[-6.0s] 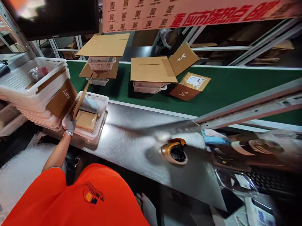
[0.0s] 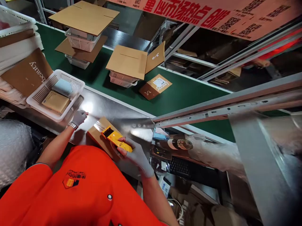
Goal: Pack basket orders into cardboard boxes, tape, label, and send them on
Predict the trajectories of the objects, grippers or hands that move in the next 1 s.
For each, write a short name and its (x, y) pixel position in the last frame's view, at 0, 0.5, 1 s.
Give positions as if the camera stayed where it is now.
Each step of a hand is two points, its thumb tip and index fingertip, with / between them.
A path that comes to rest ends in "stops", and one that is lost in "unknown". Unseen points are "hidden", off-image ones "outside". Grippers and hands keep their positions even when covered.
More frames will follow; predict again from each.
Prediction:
brown cardboard shipping box: (101, 135) (103, 135) (110, 138)
left hand: (88, 114)/(89, 118) (96, 120)/(93, 125) (99, 122)/(94, 129)

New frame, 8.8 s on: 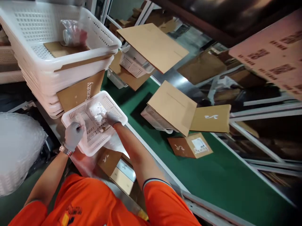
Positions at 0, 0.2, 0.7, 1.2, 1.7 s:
clear bubble wrap bag: (81, 126) (88, 127) (106, 156) (133, 175) (140, 183)
left hand: (81, 126)/(79, 131) (89, 122)/(85, 128) (106, 135)/(103, 140) (134, 183)/(126, 180) (144, 180)/(135, 183)

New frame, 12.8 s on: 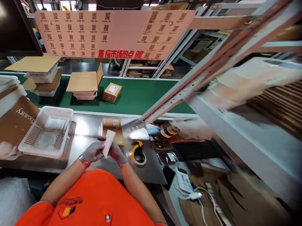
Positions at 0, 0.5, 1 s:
white shipping label: (109, 143) (117, 155) (116, 154)
right hand: (107, 140)/(104, 137) (120, 155)/(116, 155) (126, 172)/(122, 171)

